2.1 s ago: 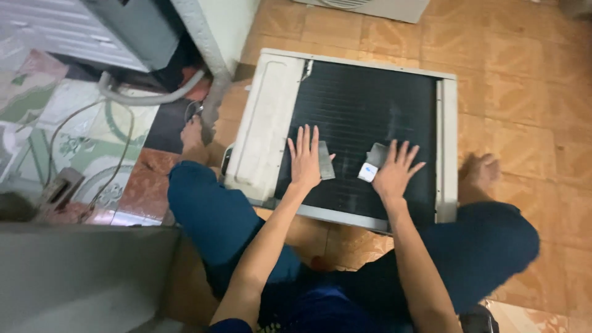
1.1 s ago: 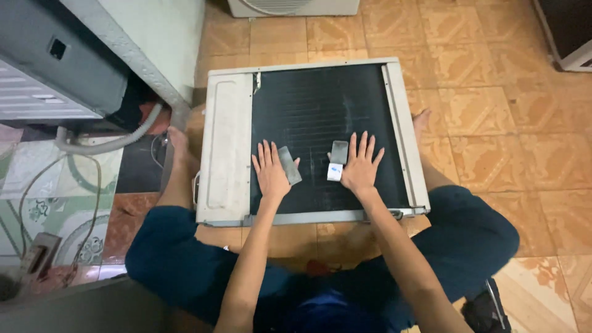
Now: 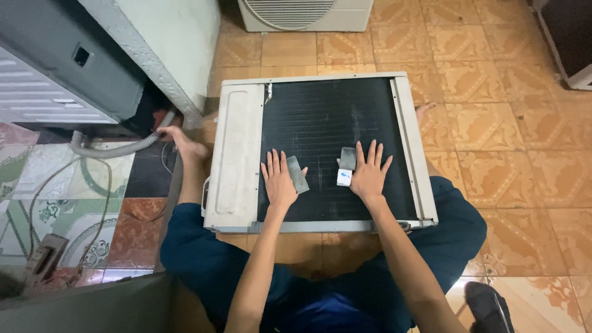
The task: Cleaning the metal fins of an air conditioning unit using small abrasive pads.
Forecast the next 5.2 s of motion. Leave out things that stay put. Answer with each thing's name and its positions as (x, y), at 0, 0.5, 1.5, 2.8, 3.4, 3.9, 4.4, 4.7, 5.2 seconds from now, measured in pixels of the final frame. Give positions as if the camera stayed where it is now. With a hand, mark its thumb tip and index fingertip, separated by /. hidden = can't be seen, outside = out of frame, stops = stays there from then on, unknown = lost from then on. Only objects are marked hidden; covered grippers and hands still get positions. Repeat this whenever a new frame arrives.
left hand: (306, 169)/(283, 151) (301, 172)/(283, 152) (305, 169)/(282, 152) (305, 170)/(283, 153) (306, 170)/(284, 153) (306, 169)/(283, 153) (304, 170)/(283, 153) (304, 169)/(283, 153) (315, 181)/(290, 151)

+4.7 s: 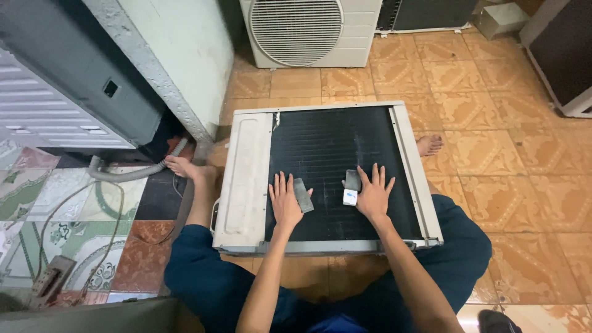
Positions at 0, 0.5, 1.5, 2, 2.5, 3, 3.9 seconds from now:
plain gray metal strip: (302, 195) (309, 201) (296, 185) (296, 180) (296, 181) (284, 177) (292, 184)
gray metal strip with white label: (352, 187) (347, 192) (329, 181) (329, 179) (344, 167) (388, 157) (386, 162)
left hand: (313, 190)/(292, 175) (323, 200)/(299, 172) (299, 179)/(295, 162) (292, 181)/(289, 158) (281, 182)/(289, 156) (290, 171)/(289, 158) (286, 177)/(292, 164)
right hand: (348, 188)/(359, 167) (355, 195)/(365, 166) (347, 185)/(343, 164) (347, 181)/(343, 164) (359, 172)/(360, 153) (378, 167)/(368, 175) (378, 166)/(374, 183)

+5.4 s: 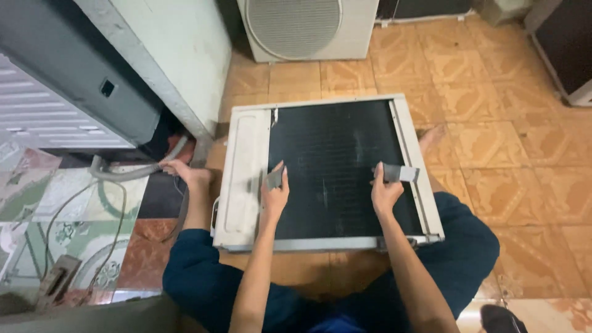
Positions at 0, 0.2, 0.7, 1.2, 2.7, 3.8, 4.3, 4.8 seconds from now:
gray metal strip with white label: (398, 173) (401, 173) (397, 170) (393, 170) (396, 176) (356, 174) stops
left hand: (285, 170)/(284, 162) (287, 171)/(287, 162) (287, 172)/(287, 163) (288, 173)/(288, 166) (288, 175)/(288, 168) (300, 181)/(294, 170) (301, 180)/(300, 173) (300, 180)/(300, 175)
right hand: (380, 161)/(374, 176) (380, 160)/(372, 177) (377, 162)/(371, 178) (373, 163)/(371, 180) (374, 169)/(372, 184) (332, 173)/(340, 194) stops

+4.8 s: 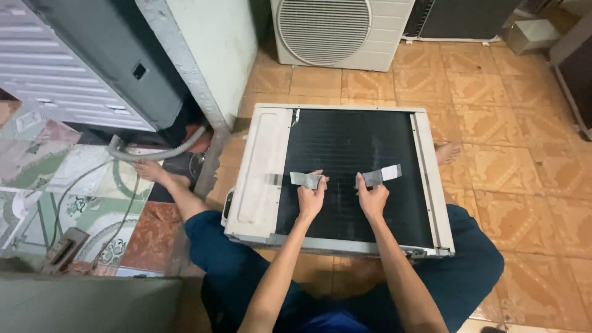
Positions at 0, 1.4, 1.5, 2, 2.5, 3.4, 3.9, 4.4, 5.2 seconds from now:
plain gray metal strip: (307, 180) (313, 181) (313, 181) (321, 179) (328, 182) (331, 185) stops
gray metal strip with white label: (379, 176) (380, 178) (380, 179) (369, 185) stops
left hand: (324, 180)/(324, 174) (326, 176)/(325, 173) (327, 177)/(326, 174) (334, 174)/(332, 176) (339, 179)/(338, 180) (337, 183)/(337, 181) stops
right hand: (358, 173)/(362, 195) (363, 171)/(359, 190) (364, 172)/(360, 189) (363, 178)/(361, 179) (363, 180)/(362, 178) stops

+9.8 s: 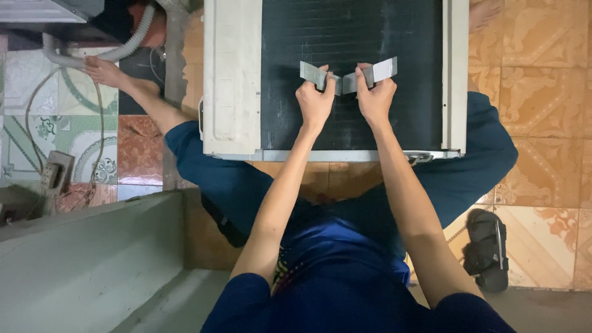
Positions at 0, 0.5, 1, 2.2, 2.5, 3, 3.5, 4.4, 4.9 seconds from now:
left hand: (330, 77)/(328, 69) (330, 75)/(328, 65) (334, 74)/(328, 60) (331, 80)/(324, 66) (331, 80)/(325, 66) (331, 80)/(325, 66) (332, 76)/(329, 65) (328, 72)/(326, 60) (326, 70)/(324, 58)

